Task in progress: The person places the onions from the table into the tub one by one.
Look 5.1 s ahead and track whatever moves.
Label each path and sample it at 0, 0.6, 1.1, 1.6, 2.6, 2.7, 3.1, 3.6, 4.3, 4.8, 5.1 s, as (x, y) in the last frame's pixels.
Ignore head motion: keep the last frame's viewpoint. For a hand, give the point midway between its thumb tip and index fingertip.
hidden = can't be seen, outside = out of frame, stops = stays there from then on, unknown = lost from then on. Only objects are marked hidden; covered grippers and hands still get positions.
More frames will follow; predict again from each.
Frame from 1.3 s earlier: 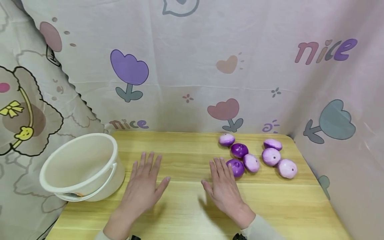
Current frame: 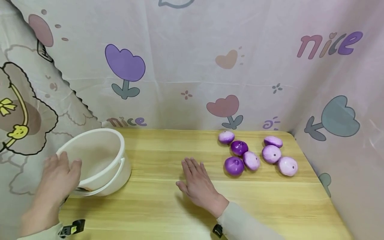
white plastic bucket: (94, 162) (126, 158) (155, 154) (169, 154) (183, 167) (185, 167) (189, 164) (187, 161) stops
left hand: (61, 156) (101, 150) (138, 153) (143, 147) (154, 153) (157, 153) (160, 151) (158, 148) stops
right hand: (176, 173) (169, 164) (172, 155) (183, 145) (202, 161) (205, 161) (209, 157) (207, 154) (225, 151) (234, 152) (233, 160)

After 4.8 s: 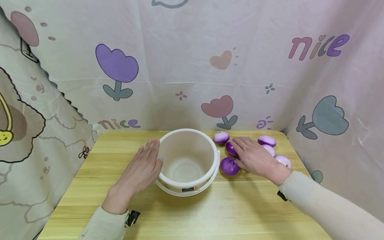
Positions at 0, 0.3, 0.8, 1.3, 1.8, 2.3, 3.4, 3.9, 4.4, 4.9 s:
dark purple onion: (230, 167) (230, 167) (230, 167) (229, 166) (228, 163) (230, 158) (233, 140) (229, 134) (214, 134) (198, 138)
right hand: (230, 153) (229, 160) (225, 168) (225, 167) (224, 164) (228, 159) (230, 141) (227, 137) (211, 135) (194, 140)

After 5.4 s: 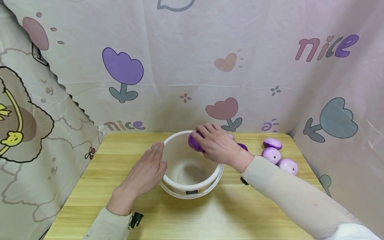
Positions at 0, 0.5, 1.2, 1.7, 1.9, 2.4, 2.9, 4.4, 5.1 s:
dark purple onion: (199, 141) (199, 142) (199, 143) (199, 145) (199, 145) (199, 145) (193, 163) stops
right hand: (194, 141) (194, 143) (194, 145) (193, 147) (193, 147) (194, 148) (195, 147) (249, 158) (249, 160)

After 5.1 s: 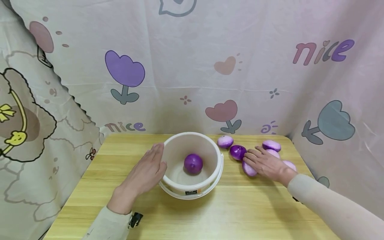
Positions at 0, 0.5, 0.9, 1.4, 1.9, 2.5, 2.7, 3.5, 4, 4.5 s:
pale purple onion: (250, 167) (247, 159) (248, 154) (247, 150) (245, 142) (222, 127) (206, 126) (190, 140) (186, 173) (186, 173)
right hand: (248, 162) (246, 160) (247, 155) (245, 152) (244, 143) (221, 129) (206, 128) (188, 144) (188, 144) (199, 134)

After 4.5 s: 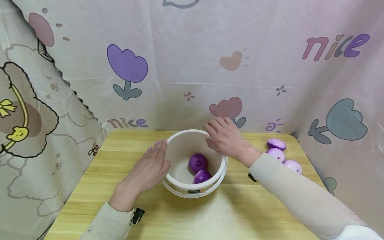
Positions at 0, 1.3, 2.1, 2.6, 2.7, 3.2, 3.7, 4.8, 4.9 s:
pale purple onion: (292, 168) (292, 168) (291, 170) (289, 168) (287, 163) (273, 153) (258, 148) (206, 126) (203, 128)
right hand: (202, 132) (284, 157) (291, 170) (289, 169) (286, 165) (271, 154) (258, 149) (204, 127) (200, 130)

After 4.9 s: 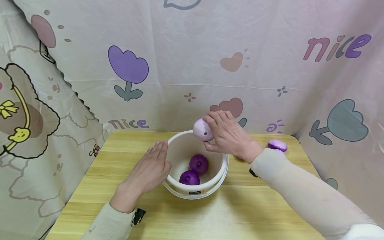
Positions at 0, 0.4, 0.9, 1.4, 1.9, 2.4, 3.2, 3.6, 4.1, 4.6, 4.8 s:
pale purple onion: (204, 129) (197, 139) (197, 141) (182, 168) stops
right hand: (201, 131) (194, 140) (194, 143) (195, 142) (197, 138) (215, 130) (255, 136) (269, 143) (273, 156) stops

